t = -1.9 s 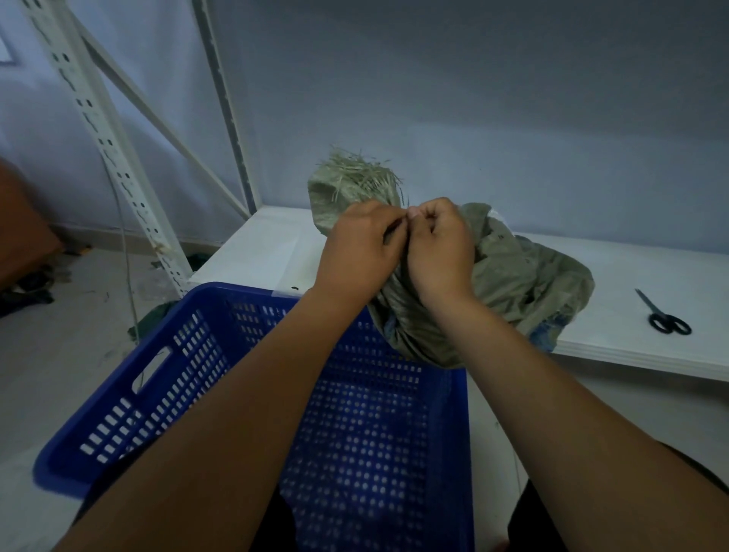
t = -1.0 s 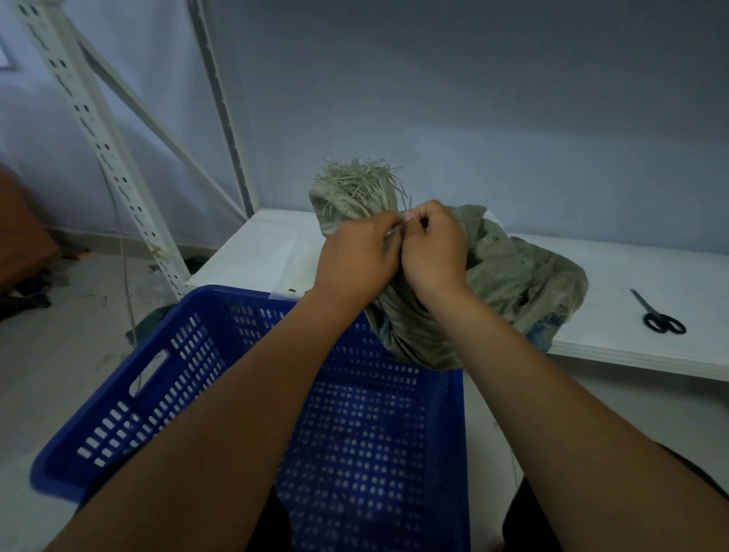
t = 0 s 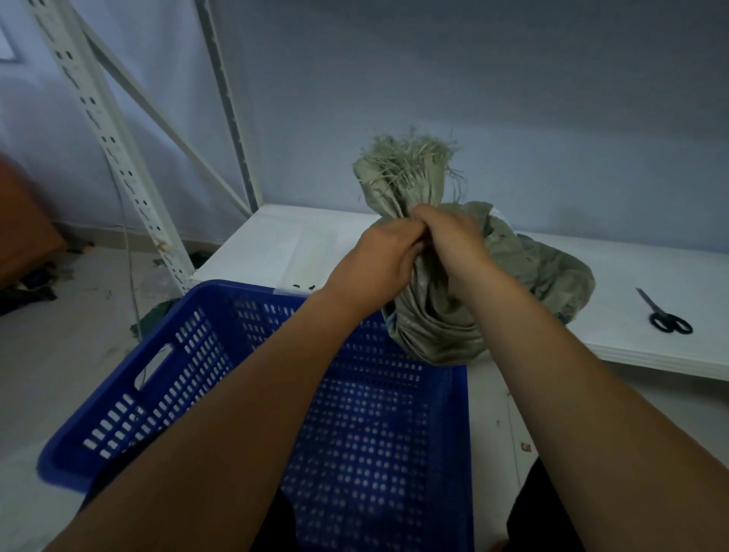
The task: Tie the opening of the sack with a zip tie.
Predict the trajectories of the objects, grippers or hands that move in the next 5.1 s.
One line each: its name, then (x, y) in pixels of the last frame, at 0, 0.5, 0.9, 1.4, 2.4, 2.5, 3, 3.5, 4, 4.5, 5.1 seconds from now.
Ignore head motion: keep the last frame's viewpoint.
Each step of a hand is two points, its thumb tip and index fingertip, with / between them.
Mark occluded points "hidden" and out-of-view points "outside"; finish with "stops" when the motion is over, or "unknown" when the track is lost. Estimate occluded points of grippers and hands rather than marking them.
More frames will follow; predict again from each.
green woven sack: (474, 267) (475, 266) (473, 266) (468, 274) stops
white zip tie: hidden hidden (428, 276) (407, 239) (404, 242) (405, 241) (402, 238) stops
left hand: (417, 240)/(425, 235) (431, 258)/(434, 259) (422, 275)/(423, 280) (403, 243)/(399, 254) (401, 242)/(405, 245) (400, 245)/(405, 250) (395, 244)/(402, 248) (399, 245)/(410, 241) (398, 240)/(406, 240) stops
right hand: (409, 206)/(408, 224) (412, 225)/(434, 220) (415, 219)/(433, 213) (408, 211)/(418, 230) (414, 223)/(416, 247) (412, 225)/(420, 252) (410, 235)/(408, 257) (413, 235)/(417, 253) (407, 233)/(412, 250) stops

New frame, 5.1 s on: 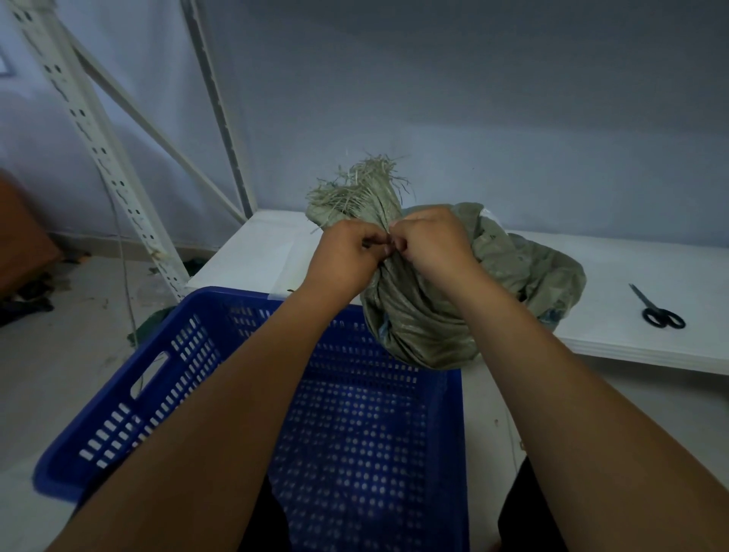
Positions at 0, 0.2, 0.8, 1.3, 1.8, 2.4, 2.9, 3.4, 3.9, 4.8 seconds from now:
green woven sack: (456, 279) (456, 279) (456, 280) (458, 275) (449, 270) (446, 271) (442, 265) (445, 265) (448, 270) (450, 273)
white zip tie: (388, 239) (388, 239) (390, 237) (392, 232) (400, 220) (394, 238) (387, 229) (398, 233) (397, 244) hidden
left hand: (385, 246)/(390, 243) (384, 247)/(390, 244) (387, 250)/(392, 245) (389, 237)/(378, 238) (398, 229)/(401, 234) (394, 237)/(385, 223) (395, 227)/(393, 226) (402, 231)/(399, 220) (402, 244)/(395, 244) (384, 248)/(373, 258)
right hand: (394, 231)/(400, 250) (393, 231)/(398, 250) (392, 220)/(398, 246) (397, 216)/(406, 237) (407, 202)/(423, 224) (398, 232)/(401, 243) (397, 225)/(418, 241) (406, 224)/(401, 238) (405, 239)/(429, 258) (385, 251)/(412, 268)

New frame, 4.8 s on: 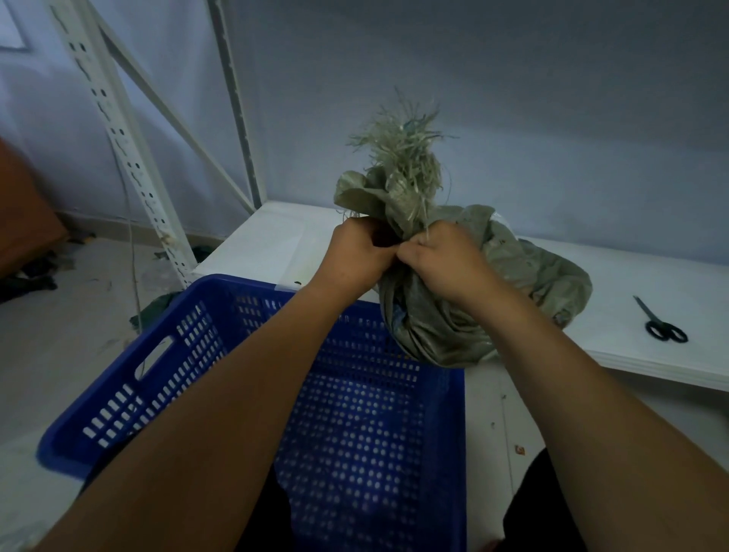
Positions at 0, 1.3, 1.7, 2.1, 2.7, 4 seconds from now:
green woven sack: (465, 273) (468, 269) (461, 269) (458, 268) (470, 274) (480, 281)
white zip tie: hidden (420, 235) (421, 233) (434, 216) (430, 247) (416, 271)
left hand: (399, 245)/(390, 253) (424, 232)/(416, 249) (424, 235)/(421, 235) (417, 225)/(426, 216) (421, 248)/(415, 235) (399, 285)/(409, 300)
right hand: (401, 248)/(429, 266) (426, 227)/(442, 224) (431, 235)/(457, 239) (458, 219)/(469, 240) (442, 236)/(441, 252) (418, 269)/(440, 295)

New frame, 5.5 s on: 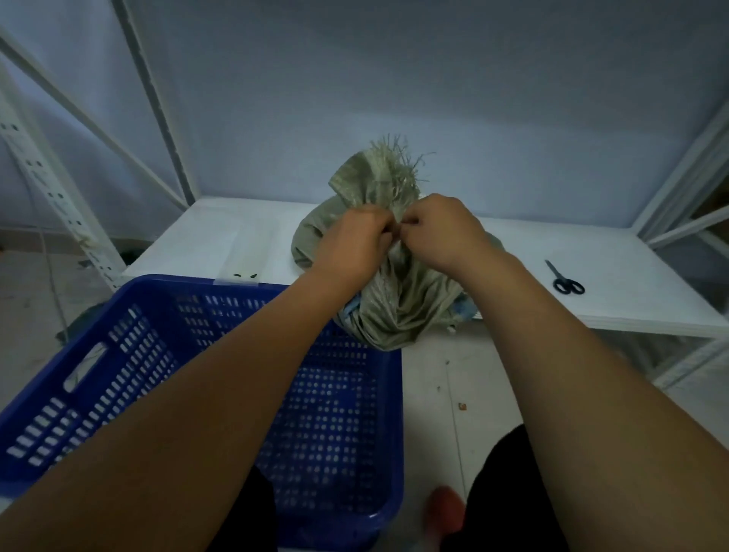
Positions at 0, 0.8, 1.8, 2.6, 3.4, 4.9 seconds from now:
green woven sack: (387, 259) (417, 250) (412, 239) (406, 243) (430, 237) (430, 242)
white zip tie: (398, 225) (456, 223) (465, 228) (468, 239) hidden (536, 250)
left hand: (384, 230)/(388, 234) (448, 231)/(453, 235) (464, 225)/(458, 229) (467, 239)/(459, 240) (517, 233)/(514, 235) (543, 247)/(531, 251)
right hand: (405, 226)/(406, 242) (461, 218)/(468, 236) (479, 221)/(470, 224) (479, 236)/(476, 227) (528, 236)/(519, 233) (548, 289)/(560, 286)

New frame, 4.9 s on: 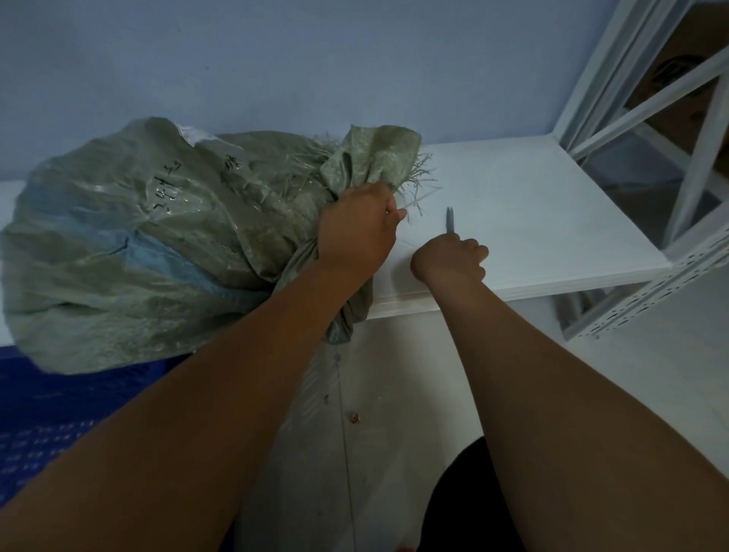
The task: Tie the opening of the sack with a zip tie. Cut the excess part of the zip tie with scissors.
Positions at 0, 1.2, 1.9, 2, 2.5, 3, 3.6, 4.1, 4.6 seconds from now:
green woven sack: (199, 233) (178, 235) (153, 241) (138, 240) (48, 278) outside outside outside outside
white zip tie: (393, 209) (360, 199) (320, 201) (296, 197) (75, 250) outside outside outside outside
black-handled scissors: (451, 232) (432, 227) (394, 172) (378, 157) (100, 117) outside outside outside outside
left hand: (402, 204)/(386, 213) (360, 195)/(348, 204) (325, 189)/(312, 235) (301, 185)/(290, 239) outside/(65, 260) outside outside outside outside
right hand: (431, 260)/(450, 248) (416, 238)/(421, 242) (370, 203)/(379, 198) (355, 187)/(375, 178) (116, 183)/(138, 121) outside outside outside outside

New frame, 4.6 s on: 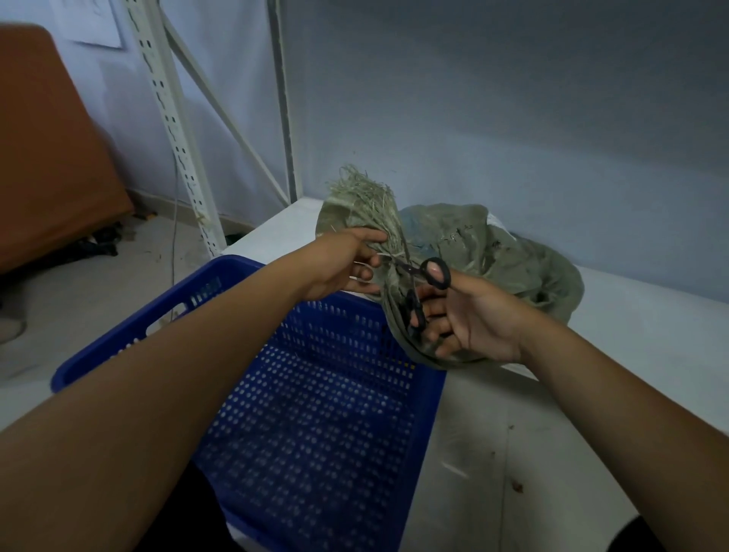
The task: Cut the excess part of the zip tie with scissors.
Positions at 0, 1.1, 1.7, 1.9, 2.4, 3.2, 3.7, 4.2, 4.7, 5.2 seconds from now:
green woven sack: (458, 271) (462, 275) (458, 274) (458, 276) (476, 286) (474, 283) (481, 288) (485, 288) (488, 286) (481, 296)
white zip tie: (382, 256) (395, 266) (381, 260) (382, 269) (457, 287) (497, 286) (455, 299) (435, 331) stops
black-handled scissors: (416, 277) (411, 297) (417, 296) (444, 253) (479, 243) (524, 249) (482, 247) (495, 235) (441, 239) (421, 255)
left hand: (365, 255)/(388, 240) (378, 263)/(394, 250) (358, 253)/(375, 252) (356, 262)/(378, 264) (411, 292)/(435, 309) (448, 289)/(483, 280) (415, 301)/(415, 311) (478, 251)/(457, 285) (444, 221)/(450, 237) (381, 249)/(384, 253)
right hand: (428, 271)/(410, 302) (407, 299)/(412, 315) (416, 303)/(407, 318) (430, 266)/(422, 269) (456, 244)/(498, 239) (515, 250)/(532, 275) (472, 260)/(507, 256) (473, 251)/(506, 241) (421, 257)/(432, 240) (399, 266)/(406, 267)

